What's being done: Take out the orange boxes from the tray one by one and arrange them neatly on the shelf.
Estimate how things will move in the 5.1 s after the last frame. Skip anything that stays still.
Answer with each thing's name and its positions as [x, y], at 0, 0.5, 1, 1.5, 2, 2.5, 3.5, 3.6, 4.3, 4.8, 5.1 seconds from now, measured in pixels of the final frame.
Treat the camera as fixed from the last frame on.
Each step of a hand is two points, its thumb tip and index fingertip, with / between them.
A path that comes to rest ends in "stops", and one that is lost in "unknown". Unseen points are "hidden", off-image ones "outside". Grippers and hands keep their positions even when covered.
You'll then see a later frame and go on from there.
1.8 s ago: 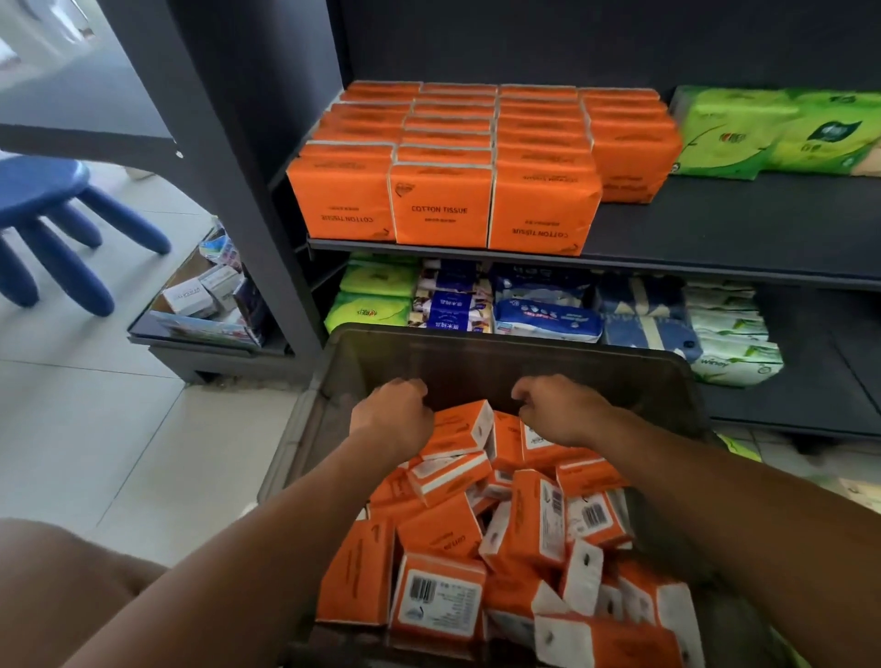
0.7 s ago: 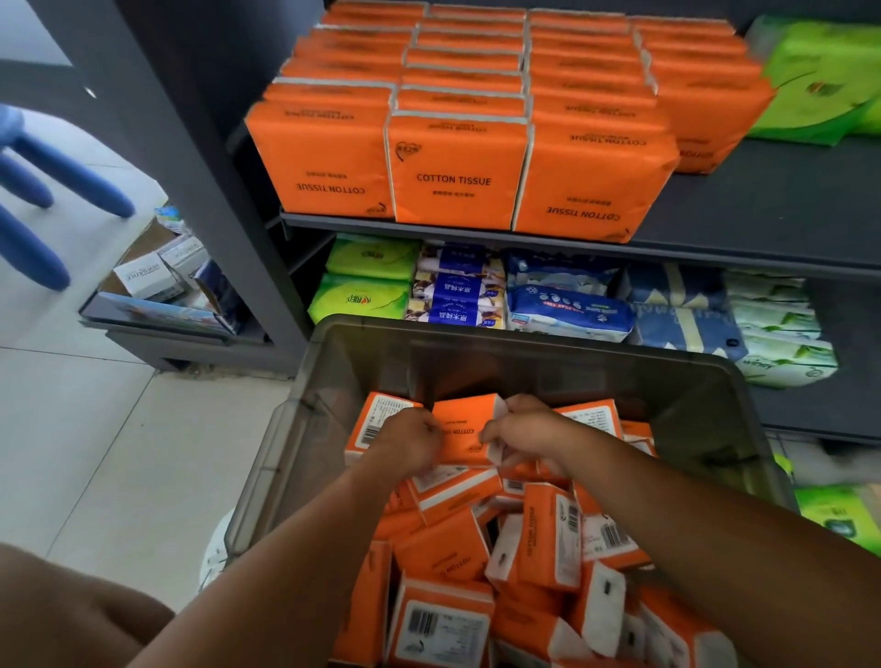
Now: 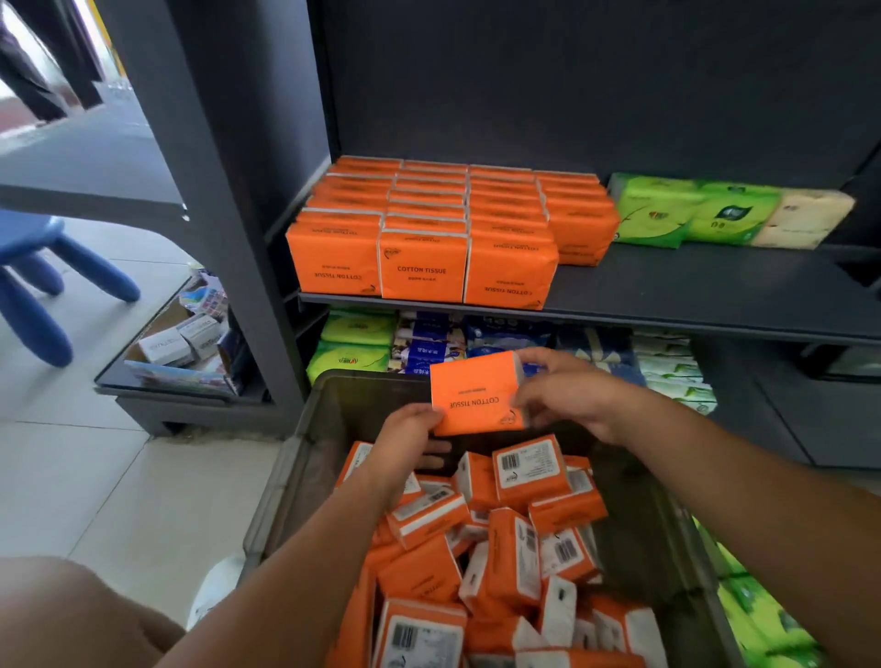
orange tissue pack: [476, 393] [547, 358] [560, 335] [668, 262] [634, 254] [599, 244] [588, 246] stops
left hand: [437, 409]/[444, 410] [488, 348]/[505, 354] [503, 330]/[514, 319] [617, 311]/[622, 273] [637, 323]/[629, 280] [616, 308]/[592, 261] [631, 316]/[607, 285] [636, 321]/[615, 300] [539, 400]/[535, 389] [483, 429]/[483, 401] [471, 435]/[473, 413]
right hand: [511, 403]/[504, 361] [600, 372]/[572, 334] [596, 317]/[592, 289] [682, 265]/[678, 230] [656, 255]/[665, 230] [621, 253]/[629, 223] [640, 263]/[638, 243] [648, 271]/[644, 248] [646, 377]/[625, 354] [595, 434]/[575, 414] [580, 448]/[566, 438]

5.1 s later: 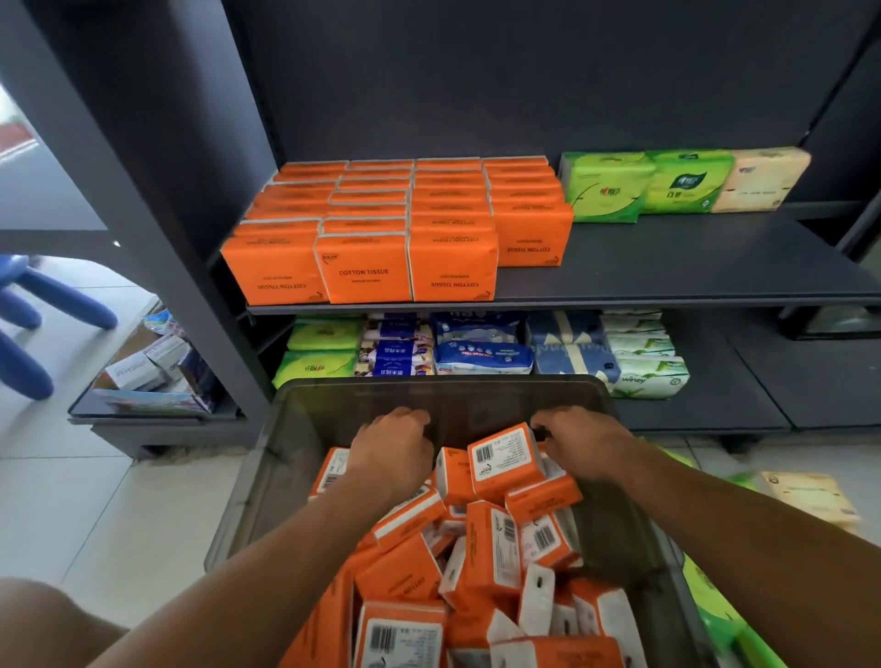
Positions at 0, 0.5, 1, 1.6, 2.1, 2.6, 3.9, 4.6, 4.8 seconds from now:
orange tissue pack: [504, 459] [504, 459] [499, 459] [493, 456] [489, 404] [488, 311] [587, 243] [541, 246] [537, 244]
left hand: [427, 434]/[430, 411] [443, 439]/[445, 422] [447, 444]/[450, 443] [438, 440]/[442, 437] [465, 439]/[473, 405] [461, 357]/[465, 334] [569, 322]/[575, 261] [572, 317]/[559, 262] [566, 313]/[552, 259]
right hand: [542, 436]/[529, 427] [532, 454]/[518, 425] [526, 483]/[506, 424] [516, 469]/[490, 432] [491, 398]/[479, 378] [538, 313]/[532, 268] [620, 235]/[628, 208] [575, 249]/[572, 218] [568, 248]/[568, 221]

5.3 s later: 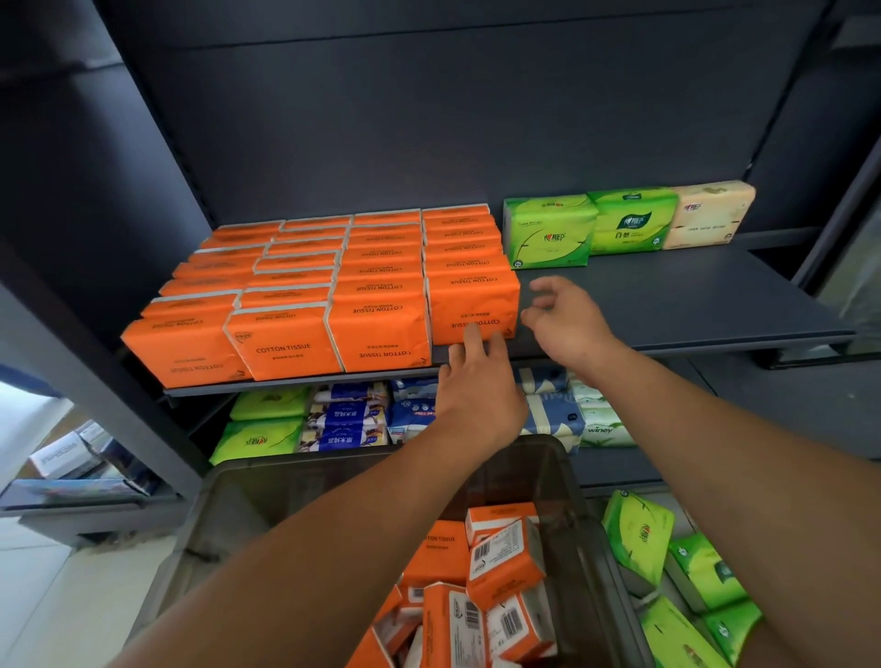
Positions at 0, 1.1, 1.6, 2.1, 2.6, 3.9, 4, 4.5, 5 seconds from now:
orange tissue pack: [367, 604] [367, 604] [367, 604] [348, 610] [349, 558] [491, 353] [496, 347] [489, 329] [477, 326]
left hand: [515, 385]/[498, 335] [330, 534]/[330, 497] [302, 587]/[305, 560] [315, 608]/[311, 570] [323, 610]/[321, 564] [448, 389]/[446, 357] [454, 381]/[447, 349] [472, 414]/[478, 328] [461, 421]/[466, 345]
right hand: [525, 307]/[530, 282] [474, 477]/[465, 460] [408, 596]/[386, 554] [368, 611]/[349, 565] [363, 569]/[345, 550] [521, 354]/[530, 320] [529, 345]/[538, 315] [523, 325]/[533, 307] [512, 330]/[519, 315]

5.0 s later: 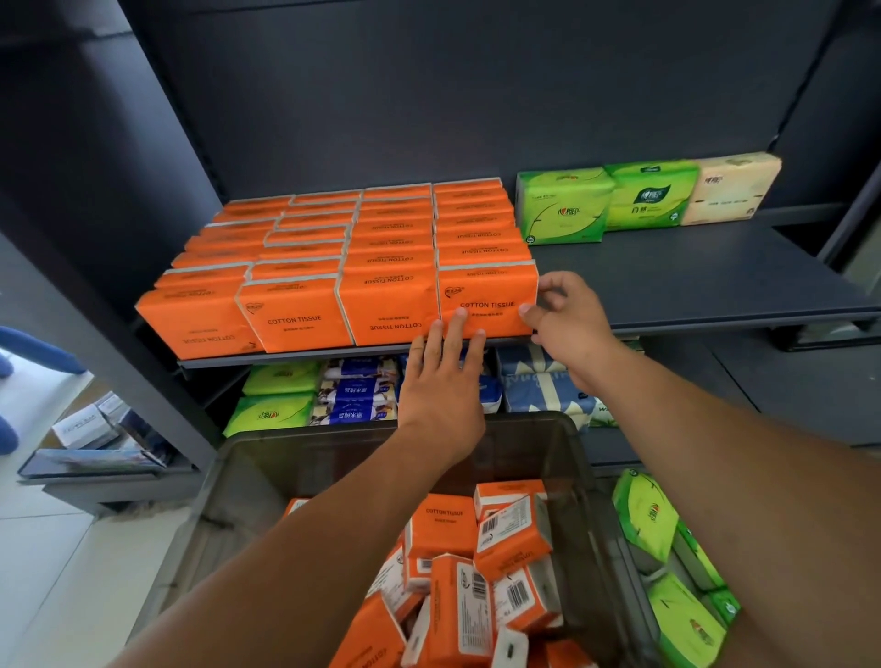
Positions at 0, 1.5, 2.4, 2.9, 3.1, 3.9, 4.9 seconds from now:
orange tissue pack: [369, 636] [369, 636] [364, 640] [358, 621] [349, 602] [276, 411] [235, 162]
left hand: [471, 394]/[477, 318] [337, 543]/[347, 538] [334, 595]/[341, 592] [318, 595]/[335, 579] [295, 583]/[305, 551] [202, 463]/[196, 434] [180, 187]/[162, 141]
right hand: [524, 303]/[531, 287] [458, 519]/[451, 501] [378, 629]/[370, 582] [374, 595]/[376, 588] [377, 571]/[380, 559] [293, 370]/[299, 353] [249, 150]/[254, 125]

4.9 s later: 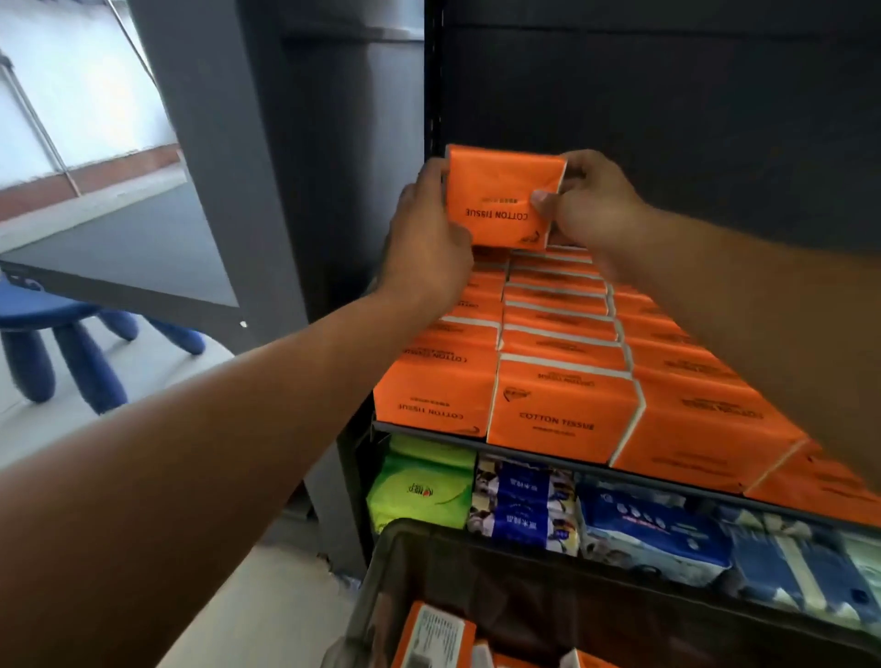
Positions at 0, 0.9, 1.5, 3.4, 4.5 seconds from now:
orange tissue pack: [502, 198] [473, 204] [474, 196] stops
orange tissue pack: [435, 639] [435, 639] [435, 639] outside [589, 654]
left hand: [454, 220]/[453, 162] [477, 250]/[473, 218] [506, 259]/[499, 263] outside/[439, 657] outside/[547, 631]
right hand: [535, 189]/[547, 160] [524, 201]/[523, 177] [633, 279]/[616, 246] outside [656, 652]/[618, 606]

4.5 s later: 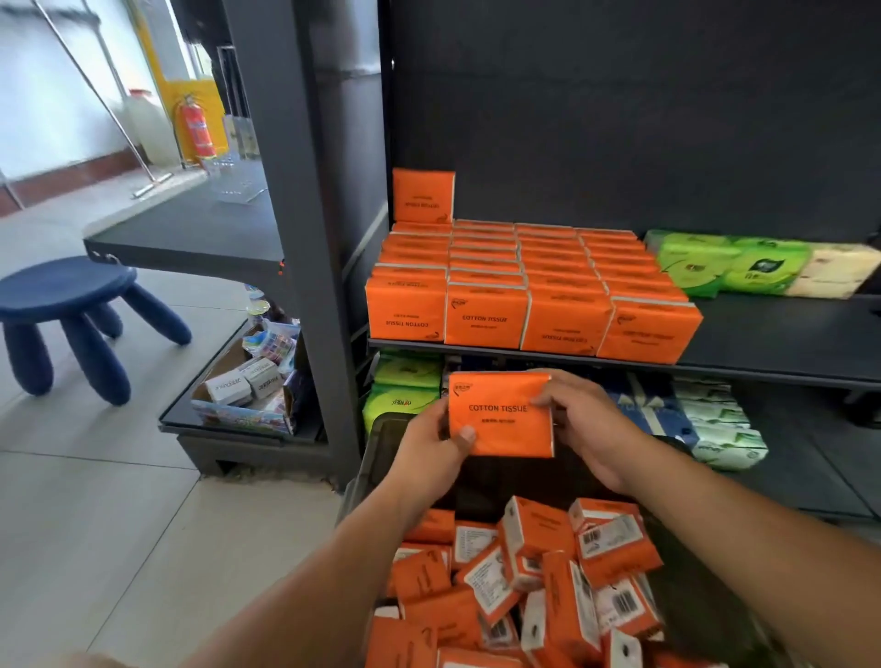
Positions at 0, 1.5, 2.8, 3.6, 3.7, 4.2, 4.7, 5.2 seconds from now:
orange tissue pack: [501, 413] [423, 197] [421, 209] stops
orange tissue pack: [401, 645] [401, 645] [401, 645] [401, 645] [401, 645] outside [409, 598] [492, 431]
left hand: [470, 426]/[479, 404] [419, 213]/[415, 196] [433, 323]/[443, 301] [432, 493]/[443, 487] [430, 512]/[443, 506] [412, 522]/[425, 514] [415, 507]/[428, 501] [439, 428]/[436, 433]
right hand: [531, 401]/[513, 387] [448, 194]/[445, 182] [529, 332]/[515, 325] [454, 590]/[439, 578] [439, 610]/[430, 594] [408, 645]/[416, 626] [432, 576]/[432, 569] [530, 440]/[520, 434]

